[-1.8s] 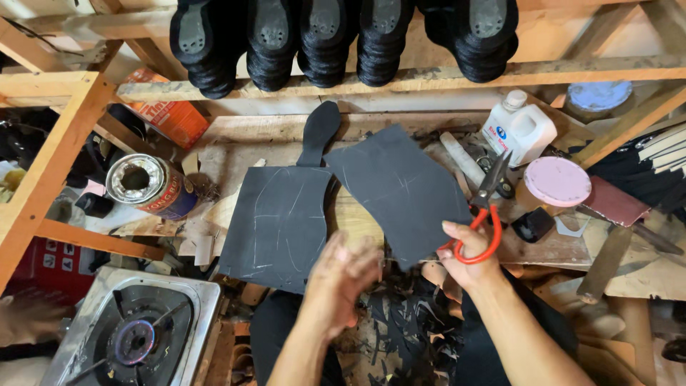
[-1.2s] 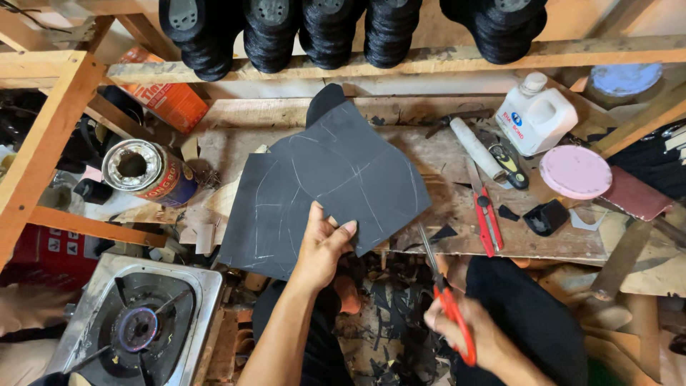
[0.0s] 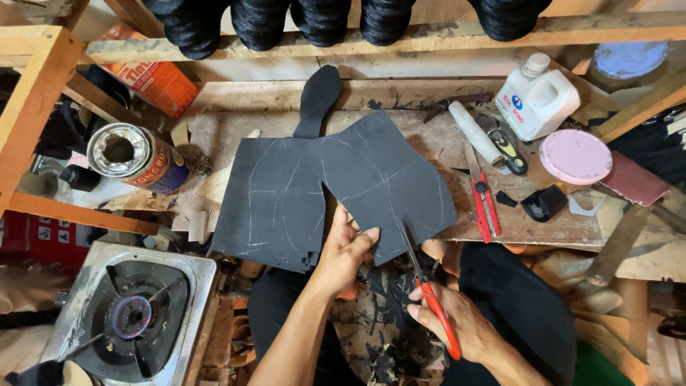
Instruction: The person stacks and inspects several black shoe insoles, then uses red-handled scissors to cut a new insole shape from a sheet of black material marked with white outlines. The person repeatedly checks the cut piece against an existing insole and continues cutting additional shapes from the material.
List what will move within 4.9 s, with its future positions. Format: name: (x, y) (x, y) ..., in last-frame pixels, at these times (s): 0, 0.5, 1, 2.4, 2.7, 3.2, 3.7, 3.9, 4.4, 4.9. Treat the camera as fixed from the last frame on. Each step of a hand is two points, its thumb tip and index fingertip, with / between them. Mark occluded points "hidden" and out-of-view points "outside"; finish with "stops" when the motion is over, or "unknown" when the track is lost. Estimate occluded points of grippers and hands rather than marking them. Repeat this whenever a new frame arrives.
red-handled scissors: (427, 289) (430, 293) (431, 297) (431, 299) (434, 300) (436, 296) (437, 299) (437, 299) (436, 287) (431, 289)
black marked sheet cut into an insole: (386, 184) (390, 188) (391, 189) (393, 204) (396, 204) (401, 210) (399, 211) (399, 211) (400, 219) (394, 223)
left hand: (377, 232)/(363, 189) (380, 234)/(364, 191) (380, 238)/(368, 198) (384, 242)/(363, 197) (387, 242)/(369, 200) (395, 245)/(380, 202) (395, 250)/(380, 207) (398, 248)/(386, 206) (385, 237)/(374, 206) (385, 242)/(375, 210)
right hand: (412, 310)/(417, 300) (416, 315)/(419, 304) (419, 315)/(422, 315) (417, 317)/(428, 325) (421, 318)/(434, 329) (418, 307)/(427, 311) (420, 311)/(432, 323) (420, 312)/(433, 325) (421, 304)/(428, 314) (412, 302)/(417, 298)

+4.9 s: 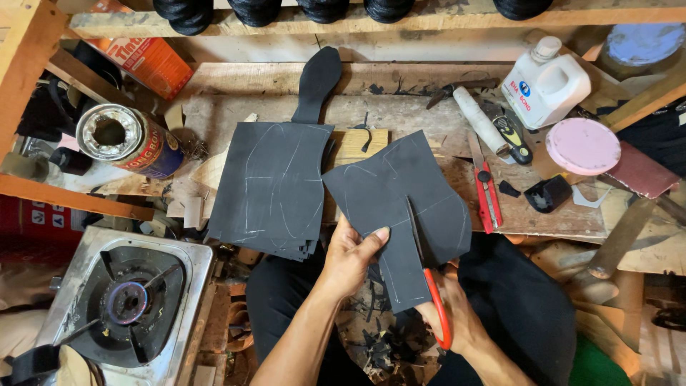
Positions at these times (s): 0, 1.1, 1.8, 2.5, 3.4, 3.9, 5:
red-handled scissors: (430, 279) (425, 265) (427, 264) (438, 248) (436, 211) (429, 261) (436, 280)
black marked sheet cut into an insole: (394, 212) (394, 219) (388, 229) (398, 230) (392, 210) (386, 232) (388, 251)
black marked half-sheet piece: hidden hidden hidden (454, 194) (447, 206) stops
left hand: (385, 232)/(375, 199) (377, 212)/(360, 173) (378, 217)/(369, 180) (395, 213)/(390, 181) (386, 189)/(383, 168) (383, 209)/(379, 188) (386, 224)/(381, 200)
right hand: (410, 291)/(415, 288) (405, 272)/(408, 271) (418, 282)/(421, 284) (428, 261)/(428, 264) (423, 231)/(429, 238) (414, 277)/(419, 279) (421, 297)/(426, 302)

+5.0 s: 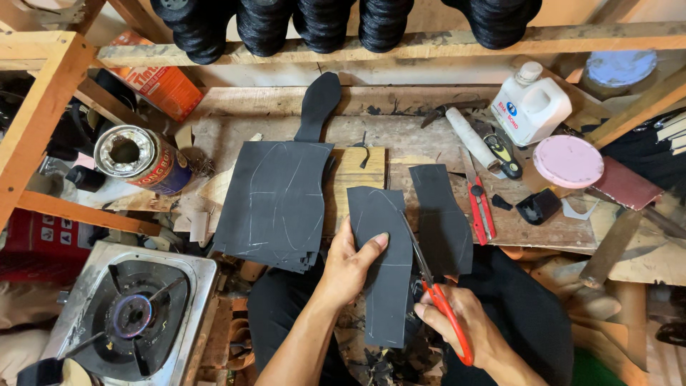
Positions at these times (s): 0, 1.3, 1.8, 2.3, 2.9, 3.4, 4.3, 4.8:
red-handled scissors: (434, 292) (430, 288) (432, 294) (427, 285) (436, 290) (424, 285) (432, 294) (447, 305)
black marked sheet cut into an insole: (386, 263) (388, 277) (387, 279) (385, 287) (378, 288) (378, 295) (368, 300) (359, 306)
left hand: (383, 236)/(379, 213) (387, 243)/(385, 223) (386, 245)/(383, 225) (389, 254)/(389, 234) (384, 255)/(386, 232) (386, 261)/(388, 239) (385, 272)/(391, 246) (383, 286)/(392, 266)
right hand: (419, 309)/(425, 314) (414, 304)/(416, 303) (415, 309)/(427, 320) (411, 300)/(404, 289) (427, 315)/(426, 321) (407, 301)/(412, 309) (422, 313)/(423, 318) (442, 330)/(448, 330)

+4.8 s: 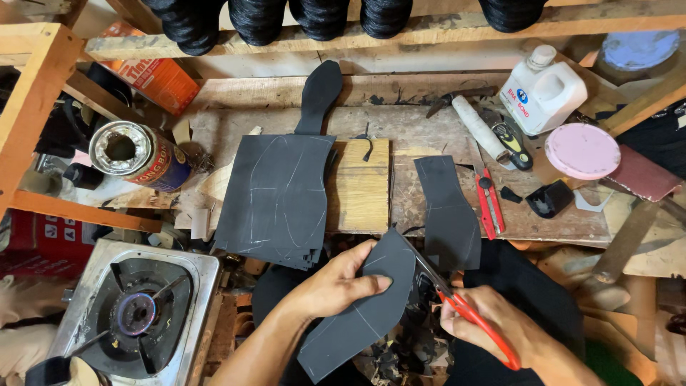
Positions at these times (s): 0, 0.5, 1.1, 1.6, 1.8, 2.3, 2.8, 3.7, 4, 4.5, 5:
red-handled scissors: (454, 300) (472, 289) (431, 277) (438, 287) (443, 290) (456, 301) (453, 305) (447, 298) (446, 298) (433, 286) (448, 297)
black marked sheet cut into an insole: (364, 303) (360, 265) (352, 226) (351, 225) (351, 225) (352, 221) (352, 218) (360, 218) (361, 215) (376, 227) (378, 231)
left hand: (389, 283)/(397, 262) (367, 268)/(391, 250) (394, 233)/(387, 223) (391, 242)/(387, 229) (392, 245)/(390, 235) (389, 250)/(390, 241) (382, 245)/(371, 225) (391, 256)/(385, 236) (380, 245)/(372, 219) (394, 257)/(386, 229) (393, 263)/(388, 230)
right hand: (449, 327)/(455, 326) (460, 313)/(469, 325) (409, 283)/(406, 289) (423, 303)/(423, 310) (430, 309)/(431, 313) (442, 320)/(455, 327) (438, 320)/(455, 332) (436, 314)/(451, 325) (435, 316)/(451, 327) (420, 305)/(418, 303) (437, 314)/(447, 323)

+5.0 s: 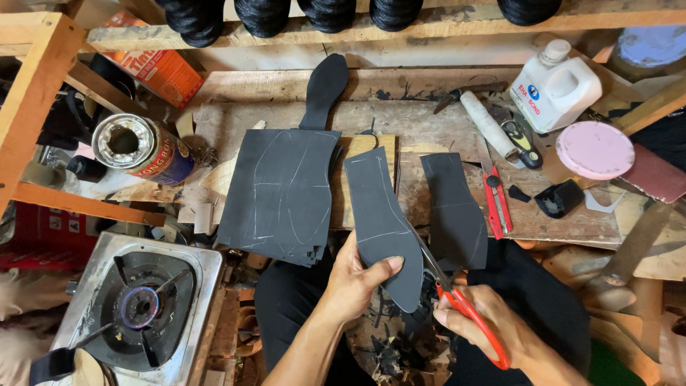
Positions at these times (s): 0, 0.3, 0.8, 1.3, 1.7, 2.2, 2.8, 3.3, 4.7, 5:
red-handled scissors: (452, 296) (459, 301) (450, 291) (455, 297) (457, 301) (469, 330) hidden hidden hidden (456, 212)
black marked sheet cut into an insole: (383, 228) (384, 234) (396, 245) (398, 246) (404, 261) (409, 262) (416, 274) (417, 275) (426, 217) (488, 145)
left hand: (398, 262)/(393, 228) (392, 261)/(387, 219) (391, 247)/(388, 207) (391, 241)/(392, 215) (395, 244)/(392, 207) (398, 244)/(395, 215) (395, 234)/(392, 206) (395, 235)/(394, 209) (374, 206)/(371, 192) (421, 232)/(435, 211)
right hand: (441, 313)/(451, 322) (449, 320)/(475, 328) (439, 310)/(442, 309) (444, 315)/(451, 317) (437, 311)/(431, 302) (433, 313)/(438, 317) (429, 279)/(415, 284) (433, 283)/(420, 281) (425, 252)/(430, 185) (505, 124)/(523, 82)

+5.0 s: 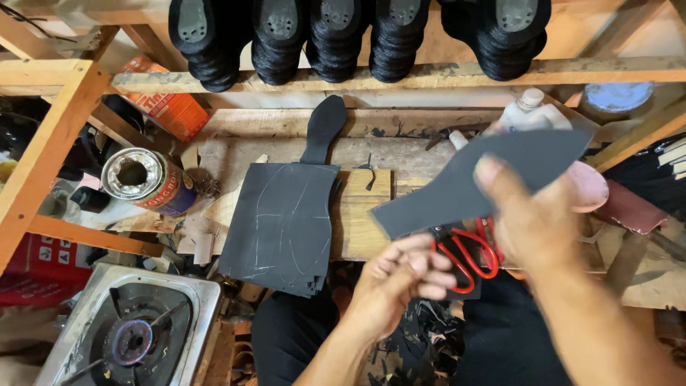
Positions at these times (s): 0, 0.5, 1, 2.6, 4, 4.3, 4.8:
black marked sheet cut into an insole: (477, 180) (535, 138) (598, 93) hidden hidden (469, 321) (439, 258)
finished black insole: hidden hidden hidden hidden hidden (377, 287) (407, 295)
left hand: (418, 261)/(430, 241) (400, 280)/(409, 265) (393, 278)/(403, 262) (379, 270)/(389, 246) (381, 285)/(388, 251) (343, 273)/(341, 223) (389, 286)/(389, 271)

